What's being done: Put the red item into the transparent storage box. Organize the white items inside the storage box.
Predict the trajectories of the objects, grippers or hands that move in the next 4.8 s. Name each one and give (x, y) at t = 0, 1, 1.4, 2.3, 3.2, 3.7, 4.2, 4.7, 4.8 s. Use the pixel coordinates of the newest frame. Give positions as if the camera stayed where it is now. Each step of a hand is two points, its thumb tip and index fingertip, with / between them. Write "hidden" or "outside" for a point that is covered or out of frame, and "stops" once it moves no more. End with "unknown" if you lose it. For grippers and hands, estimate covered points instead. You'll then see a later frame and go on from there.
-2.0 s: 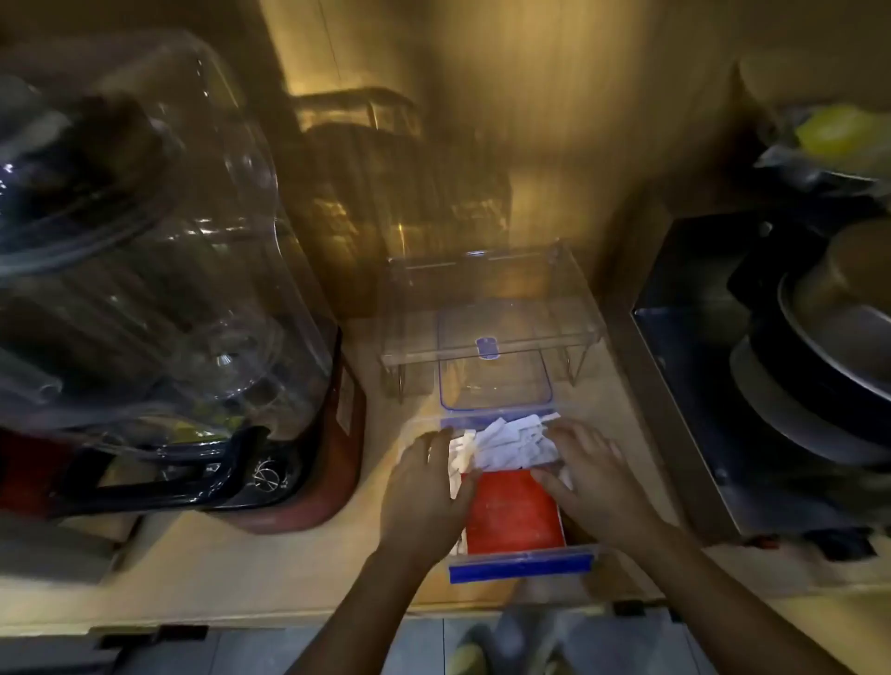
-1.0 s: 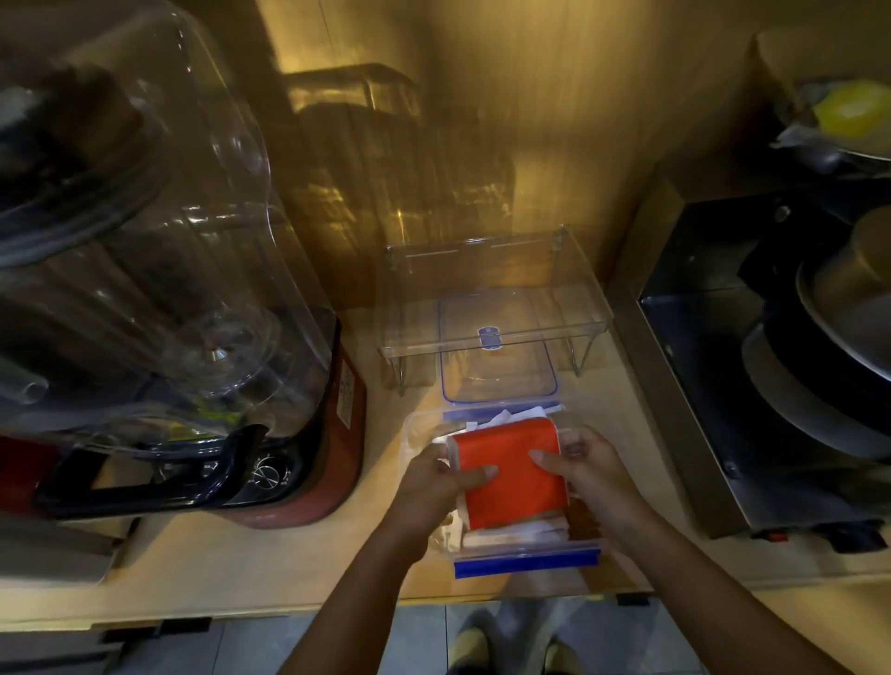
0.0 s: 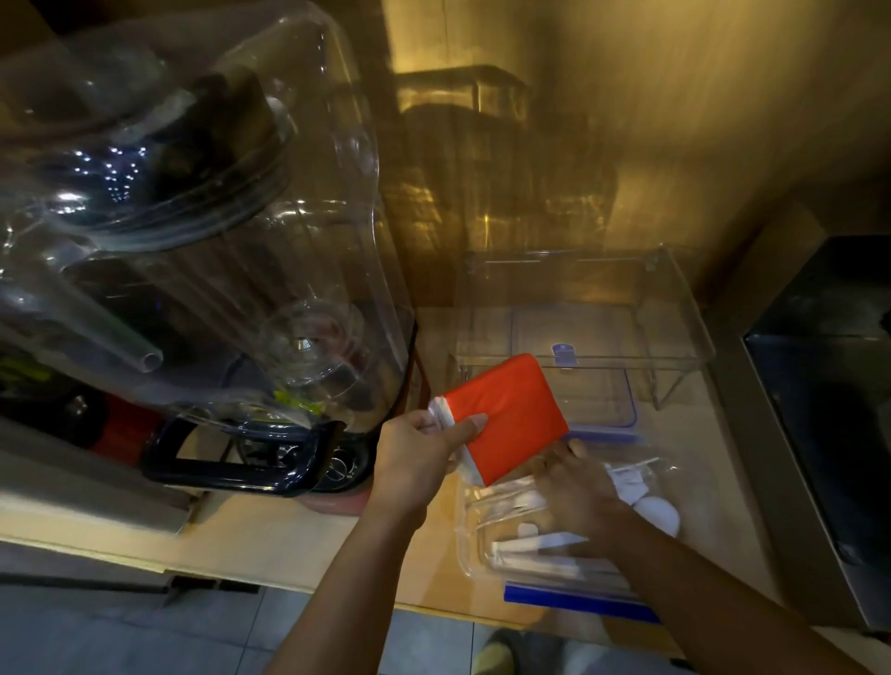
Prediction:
red carton: (504, 419) (536, 447) (525, 448) (546, 465) (523, 482) stops
bunch of white wrapped sticks: (540, 529) (571, 548) (575, 550) (585, 553) (585, 553) (585, 553) (585, 553) (591, 570) (595, 570)
left hand: (483, 414)/(466, 419) (520, 445)/(494, 438) (510, 447)/(479, 433) (533, 454)/(499, 416) (522, 522)/(539, 474) (527, 522)/(537, 469) (528, 520)/(534, 468) (551, 523)/(558, 510) (585, 559)/(586, 531)
right hand: (538, 506)/(546, 467) (575, 503)/(567, 472) (601, 523)/(589, 523) (555, 484)/(564, 447) (550, 484)/(548, 484) (650, 505)/(630, 472) (666, 501)/(652, 495) (608, 551)/(597, 534) (597, 562)/(592, 543)

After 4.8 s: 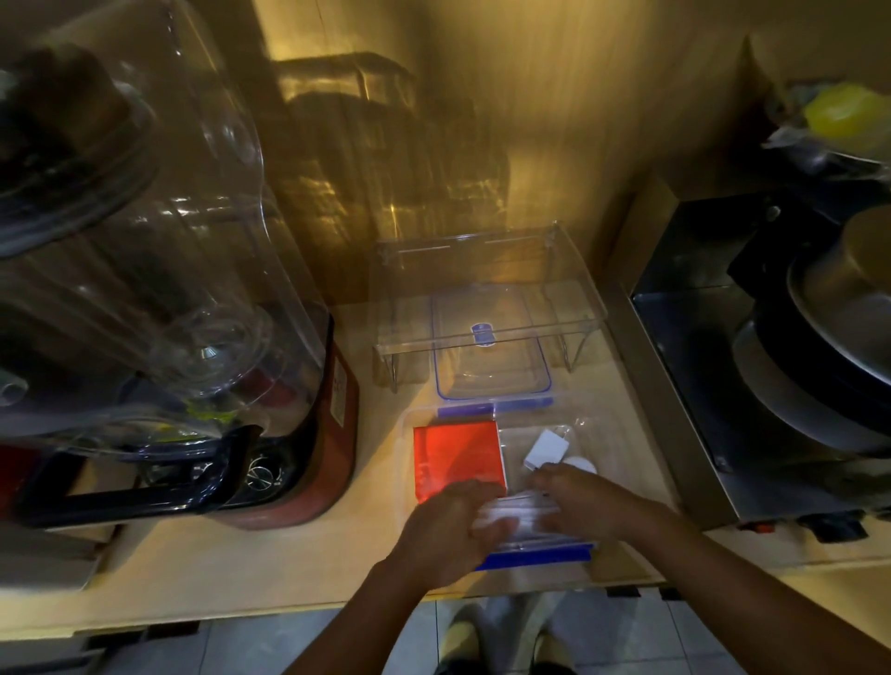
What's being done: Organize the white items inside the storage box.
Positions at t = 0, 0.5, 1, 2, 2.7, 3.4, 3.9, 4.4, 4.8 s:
left hand: (517, 516)/(517, 491) (515, 556)/(503, 492) (514, 552)/(492, 492) (514, 552)/(493, 487) (511, 555)/(486, 496) (512, 557)/(494, 496) (512, 559)/(511, 500) (508, 560)/(497, 514) (508, 560)/(496, 517)
right hand: (531, 517)/(526, 502) (517, 531)/(508, 512) (541, 507)/(536, 513) (556, 494)/(562, 484) (551, 510)/(548, 528) (550, 515)/(540, 512) (543, 470)/(535, 465) (545, 484)/(535, 481) (560, 506)/(553, 478)

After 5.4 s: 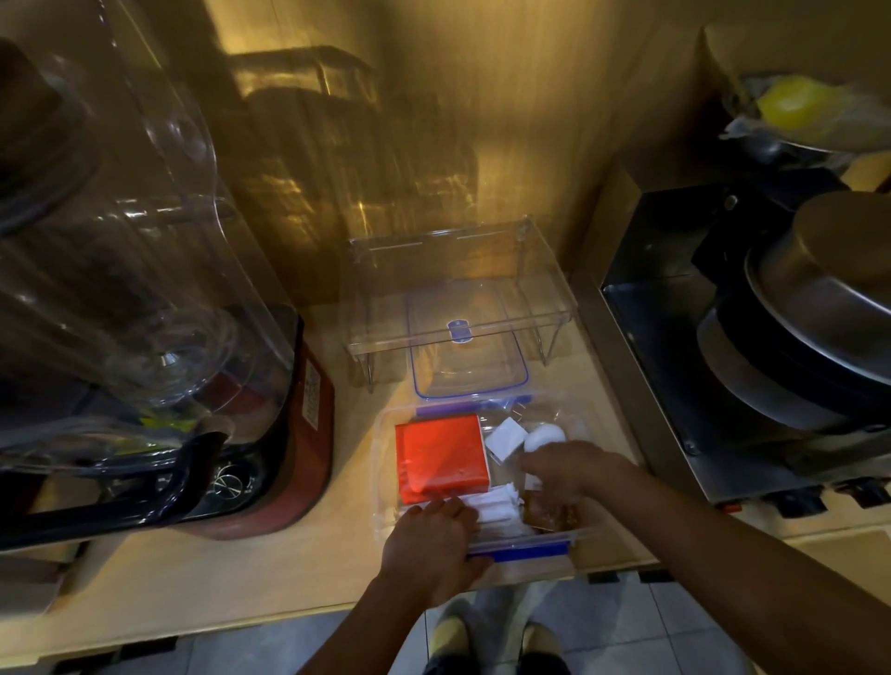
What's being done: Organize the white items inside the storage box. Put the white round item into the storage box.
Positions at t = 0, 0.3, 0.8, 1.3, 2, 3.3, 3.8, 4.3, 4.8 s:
bunch of white wrapped sticks: (491, 511) (495, 514) (494, 510) (474, 504) stops
white round container: (544, 440) (544, 440) (544, 440) hidden hidden (514, 419) (487, 412) (485, 431) (517, 464)
left hand: (489, 553)/(474, 513) (490, 552)/(478, 512) (490, 554)/(481, 506) (479, 459)/(480, 422) (479, 460)/(473, 418) (481, 408)/(486, 403) (487, 424)/(481, 394) (495, 452)/(479, 404) (516, 474)/(509, 436)
right hand: (535, 504)/(519, 473) (535, 504)/(528, 491) (534, 503)/(529, 485) (503, 458)/(493, 414) (514, 444)/(520, 407) (495, 440)/(498, 393) (492, 433)/(488, 399) (489, 454)/(495, 409) (515, 479)/(513, 443)

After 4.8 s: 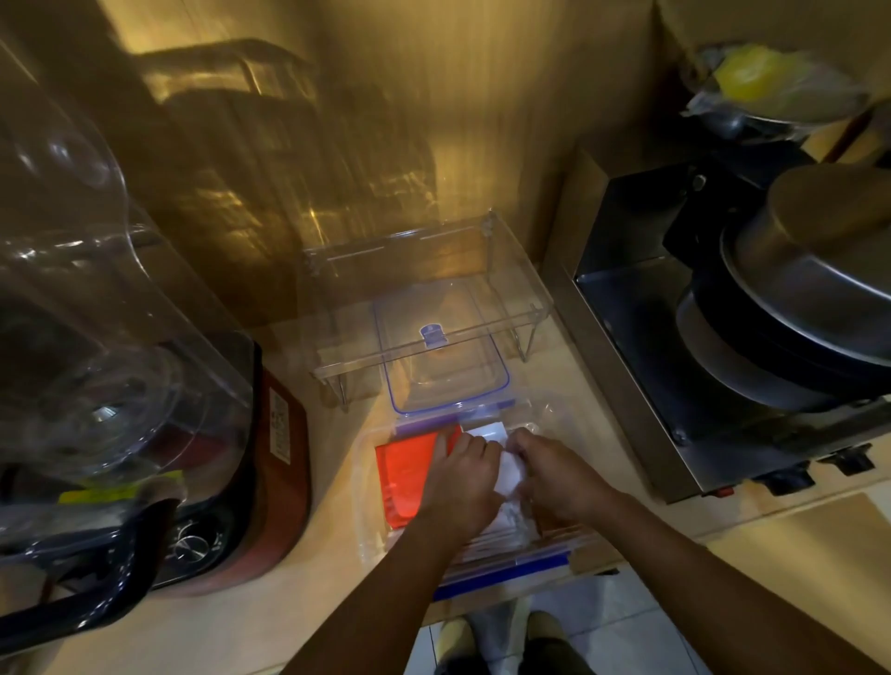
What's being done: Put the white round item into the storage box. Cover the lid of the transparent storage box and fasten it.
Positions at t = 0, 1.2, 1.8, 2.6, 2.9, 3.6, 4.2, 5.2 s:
clear lid with blue rim: (439, 345) (440, 346) (443, 336) (510, 421) (479, 439) (475, 465) (479, 477) (489, 484)
left hand: (507, 484)/(496, 443) (405, 393)/(374, 388) (399, 366)/(403, 384) (385, 428)/(402, 441) (360, 482)/(352, 504) (381, 522)/(351, 529) (415, 493)/(368, 451) (463, 504)/(434, 442)
right hand: (506, 489)/(500, 451) (502, 355)/(508, 356) (500, 343)/(497, 346) (622, 364)/(598, 363) (563, 405)/(545, 383) (548, 451)/(551, 404) (555, 448)/(574, 398) (520, 379)/(532, 387)

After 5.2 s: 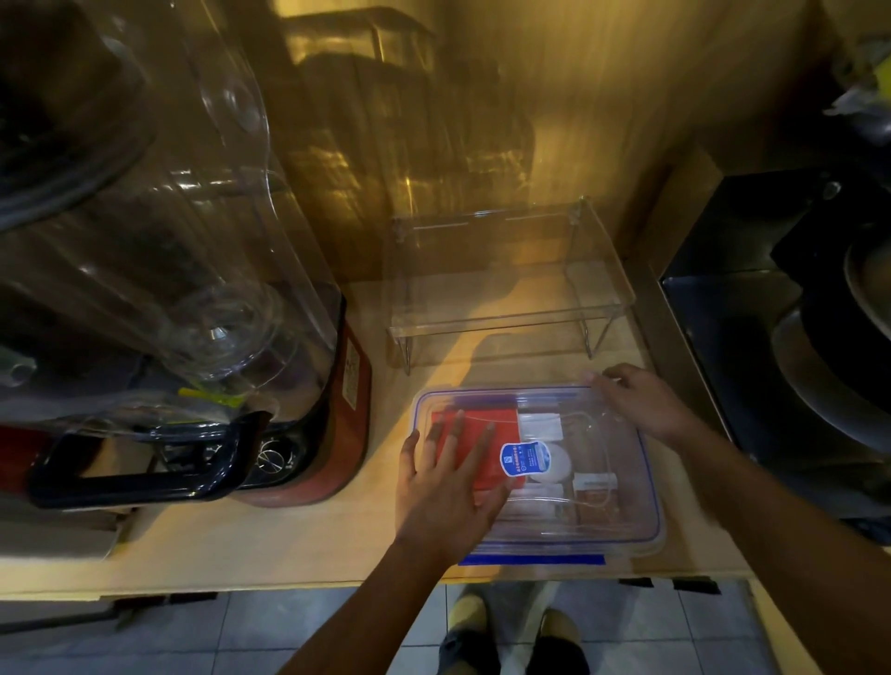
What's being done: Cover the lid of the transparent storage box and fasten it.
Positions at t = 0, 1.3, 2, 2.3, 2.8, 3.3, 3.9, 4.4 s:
clear lid with blue rim: (536, 468) (525, 442) (521, 441) (521, 441) (522, 442) (523, 439) (532, 245) (500, 215)
clear storage box with blue latches: (529, 477) (529, 477) (529, 477) (529, 477) (523, 452) (522, 455) (531, 285) (500, 245)
left hand: (511, 478)/(490, 415) (519, 573)/(537, 486) (531, 541)/(536, 494) (534, 530)/(542, 494) (456, 426)/(404, 408) (420, 429)/(410, 423) (386, 246)/(381, 235) (421, 224)/(404, 212)
right hand: (585, 372)/(595, 383) (516, 373)/(519, 350) (492, 374)/(494, 351) (493, 372)/(493, 356) (588, 393)/(592, 385) (604, 404)/(604, 404) (646, 208)/(638, 212) (562, 209)/(562, 197)

